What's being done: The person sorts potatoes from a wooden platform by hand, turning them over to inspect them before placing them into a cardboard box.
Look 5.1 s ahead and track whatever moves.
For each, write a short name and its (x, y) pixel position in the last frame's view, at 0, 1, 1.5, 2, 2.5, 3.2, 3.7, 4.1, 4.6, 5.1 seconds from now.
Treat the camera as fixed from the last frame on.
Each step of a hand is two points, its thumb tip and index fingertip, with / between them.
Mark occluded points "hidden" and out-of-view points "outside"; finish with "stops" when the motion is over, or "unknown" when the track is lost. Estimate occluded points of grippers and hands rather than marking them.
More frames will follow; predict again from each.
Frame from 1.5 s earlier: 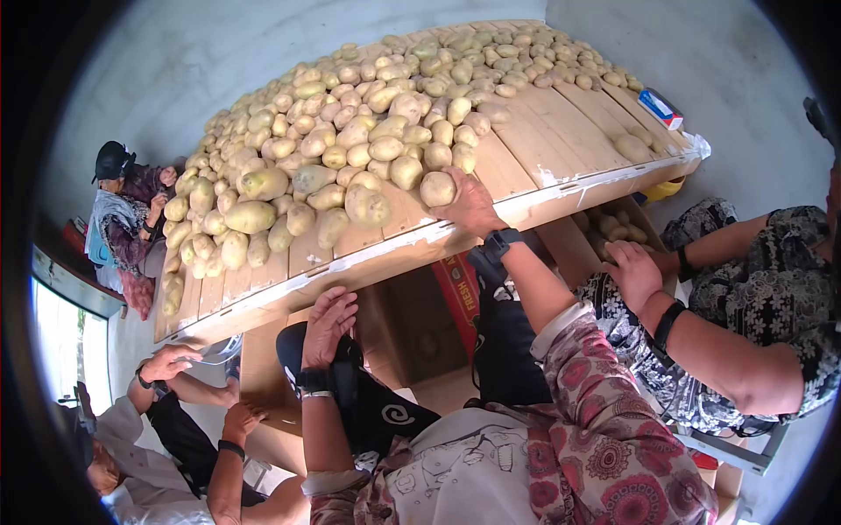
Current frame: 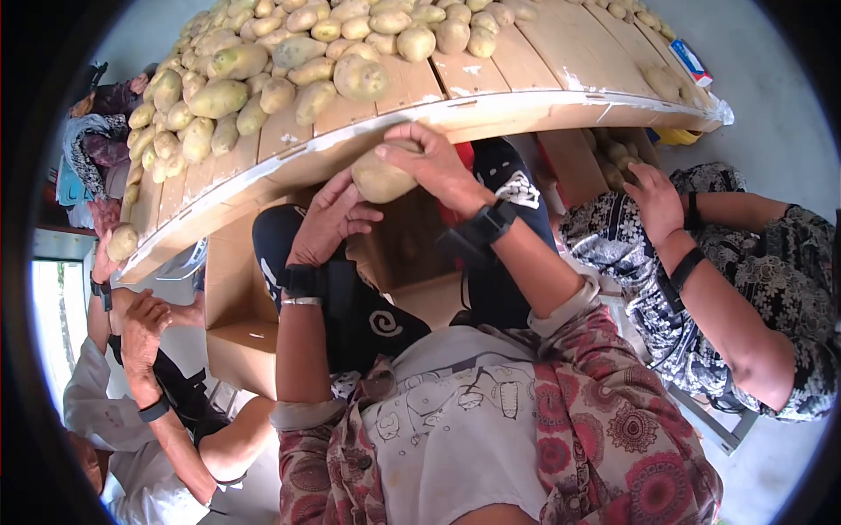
yellow potato with dark blemish: (481, 41) (481, 41) (481, 41) (464, 47) (444, 55) (458, 70) (397, 162) (375, 183) (372, 197) (375, 196)
smooth beige potato: (452, 35) (452, 35) (452, 35) (449, 32) (421, 69) (409, 91) stops
left hand: (357, 187)/(367, 169) (357, 196)/(361, 187) (359, 195)/(363, 187) unknown
right hand: (381, 152)/(385, 142) (403, 229)/(397, 218) (475, 57)/(491, 41) (432, 39)/(464, 35) (413, 92)/(432, 61) (446, 88)/(450, 57) (417, 133)/(385, 151) (396, 148)/(371, 173) (361, 184)/(361, 181) (386, 159)/(371, 201)

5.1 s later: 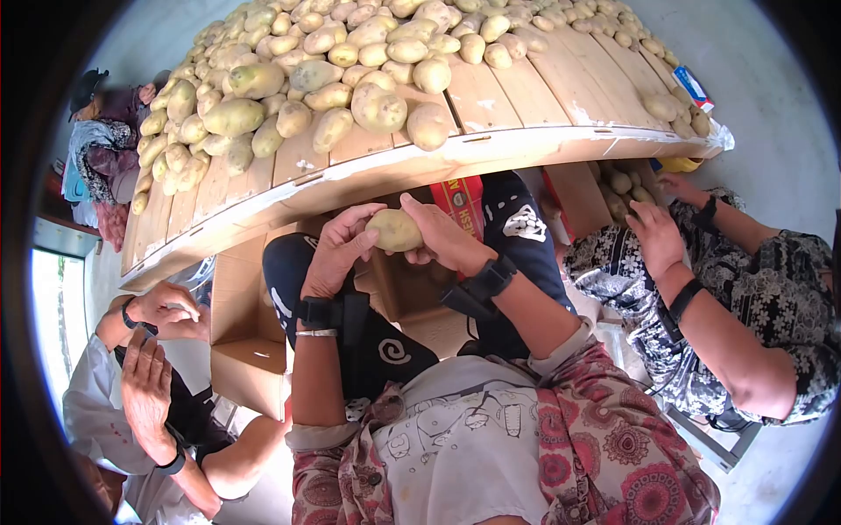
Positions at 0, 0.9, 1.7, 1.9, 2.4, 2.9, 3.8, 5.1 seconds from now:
smooth beige potato: (428, 126) (428, 126) (428, 126) (428, 126) (428, 126) (428, 126) (428, 126) (471, 165)
left hand: (372, 227)/(385, 212) (369, 219)/(383, 218) (374, 225)/(384, 210) (372, 227)/(382, 216) (366, 222)/(379, 220) (369, 221)/(377, 203) (375, 233)/(379, 208) (359, 215)/(365, 201)
right hand: (406, 194)/(390, 234) (402, 209)/(387, 209) (394, 234)/(387, 202) (394, 227)/(386, 210) (389, 242)/(381, 208) (393, 238)/(382, 198) (409, 227)/(398, 212) (499, 136)/(446, 145)

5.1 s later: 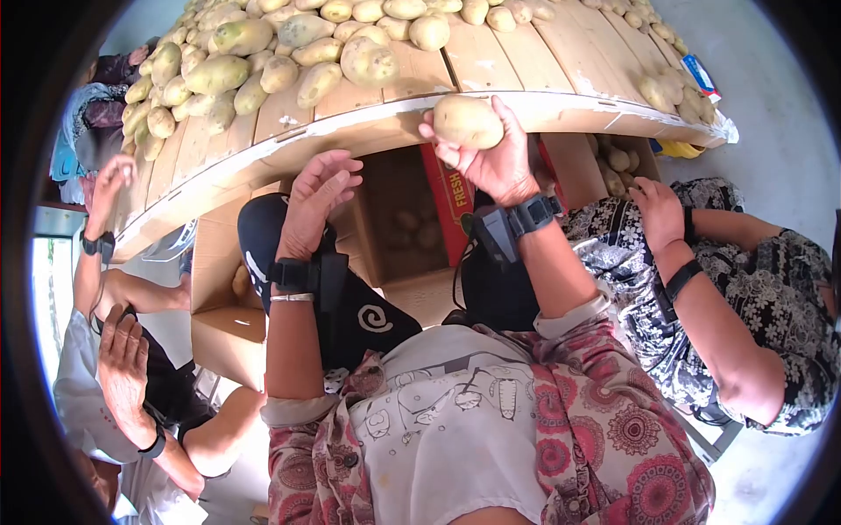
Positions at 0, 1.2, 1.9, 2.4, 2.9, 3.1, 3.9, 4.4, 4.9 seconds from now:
smooth beige potato: (467, 122) (372, 184) (378, 171) (394, 181) hidden hidden hidden hidden hidden
large scarred yellow potato: (369, 62) (369, 62) (369, 62) (369, 62) (369, 62) (369, 62) (366, 61) (370, 178) (373, 183)
left hand: (342, 171)/(349, 156) (364, 211)/(362, 163) (356, 184)/(358, 152) (315, 165)/(316, 146) (319, 167)/(321, 150) (318, 165)/(320, 149) (327, 168)/(329, 151) (348, 180)/(356, 150) (350, 177)/(361, 166)
right hand: (498, 92)/(440, 99) (391, 160)/(371, 179) (393, 166)/(382, 145) (401, 168)/(392, 160) (452, 128)/(442, 125) (462, 93)/(457, 97) (361, 86)/(386, 42) (390, 143)/(358, 188) (394, 148)/(365, 190)

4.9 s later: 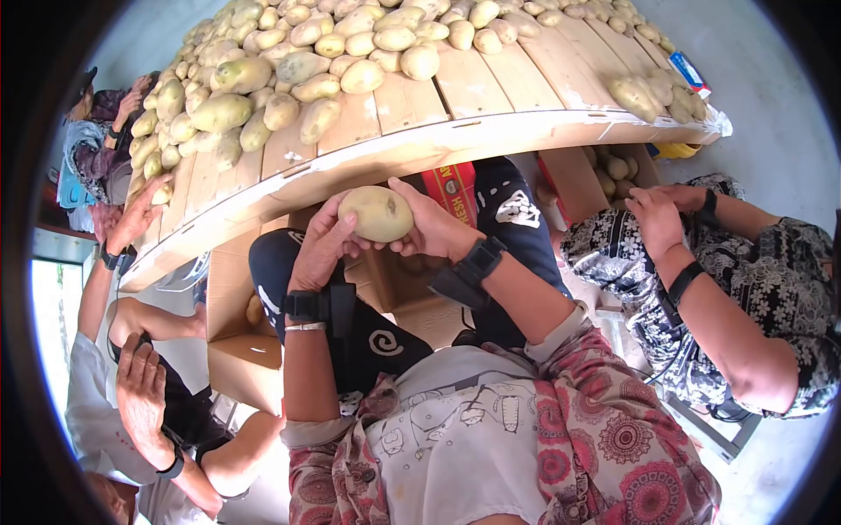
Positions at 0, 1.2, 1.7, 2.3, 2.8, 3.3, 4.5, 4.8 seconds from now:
large scarred yellow potato: (376, 214) (353, 216) (386, 205) hidden hidden hidden hidden hidden
round yellow potato: (419, 62) (419, 62) (419, 62) (419, 62) (419, 62) (404, 85) (381, 217) (364, 213)
left hand: (354, 211)/(364, 198) (318, 200)/(344, 191) (304, 196)/(323, 185) (306, 195)/(325, 187) (305, 190)/(326, 186) (306, 191)/(329, 184) (365, 200)/(389, 200) (346, 210)/(355, 191)
right hand: (393, 179)/(369, 221) (387, 180)/(368, 185) (391, 206)/(384, 183) (482, 144)/(475, 146) (418, 78)/(437, 48) (395, 79)/(401, 67) (419, 159)/(381, 169) (380, 185)/(359, 210)

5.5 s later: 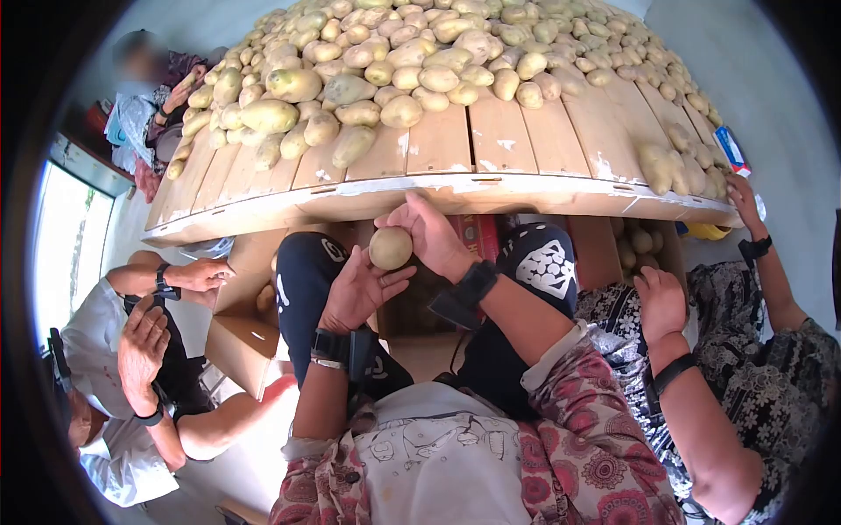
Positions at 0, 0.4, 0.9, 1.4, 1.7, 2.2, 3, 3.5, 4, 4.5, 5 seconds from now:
round yellow potato: (390, 248) (389, 234) (408, 239) (390, 259) (396, 254) (399, 251) (402, 242) (335, 266) (369, 267) (412, 263) hidden
left hand: (357, 242)/(390, 238) (372, 227)/(378, 205) (372, 230)/(411, 232) (315, 238)/(353, 223) (344, 253)/(386, 249) (335, 239)/(399, 237) (324, 243)/(391, 236) (308, 252)/(337, 241) (319, 247)/(370, 236) (315, 241)/(354, 231) (310, 251)/(324, 242)
right hand: (409, 196)/(388, 219) (435, 203)/(402, 213) (451, 193)/(416, 206) (406, 224)/(382, 242) (425, 207)/(394, 227) (405, 242)/(384, 231) (450, 188)/(398, 204) (476, 176)/(422, 189) (411, 223)/(388, 254) (405, 227)/(391, 249) (449, 219)/(451, 212)

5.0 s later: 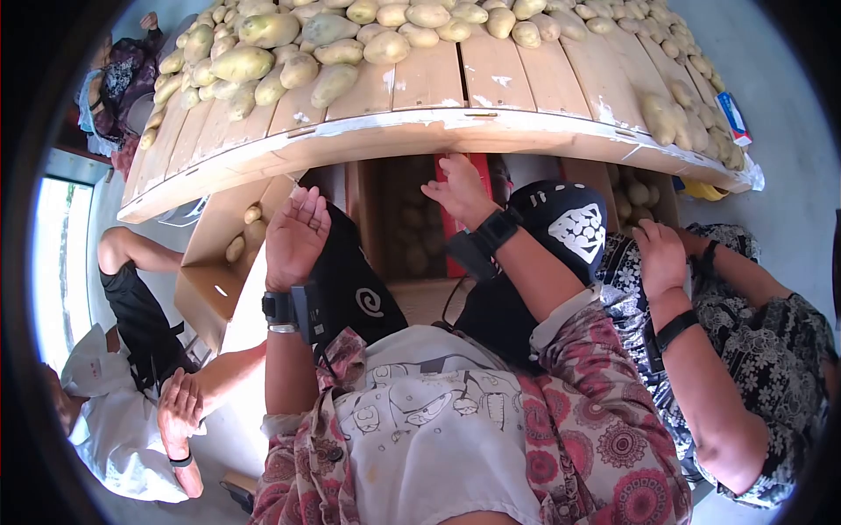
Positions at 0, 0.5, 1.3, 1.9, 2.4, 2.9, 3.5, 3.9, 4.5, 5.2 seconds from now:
cardboard box with red flap: (413, 226) (413, 226) (412, 210) (427, 217) (425, 216) (423, 206) (428, 232) (419, 219) stops
left hand: (288, 199)/(303, 188) (274, 201)/(286, 189) (465, 227)/(473, 219) (494, 212)/(496, 208) (490, 223)/(496, 216) (484, 163)/(477, 147) (439, 171)/(429, 152) (462, 174)/(453, 149) (348, 135)/(351, 114) (355, 89)/(343, 62)
right hand: (439, 158)/(441, 152) (441, 137)/(420, 150) (523, 35)/(481, 28) (562, 38)/(531, 21) (560, 36)/(530, 20) (570, 47)/(544, 34) (571, 54)/(547, 39) (556, 55)/(536, 48) (463, 39)/(451, 45) (400, 60)/(394, 59)

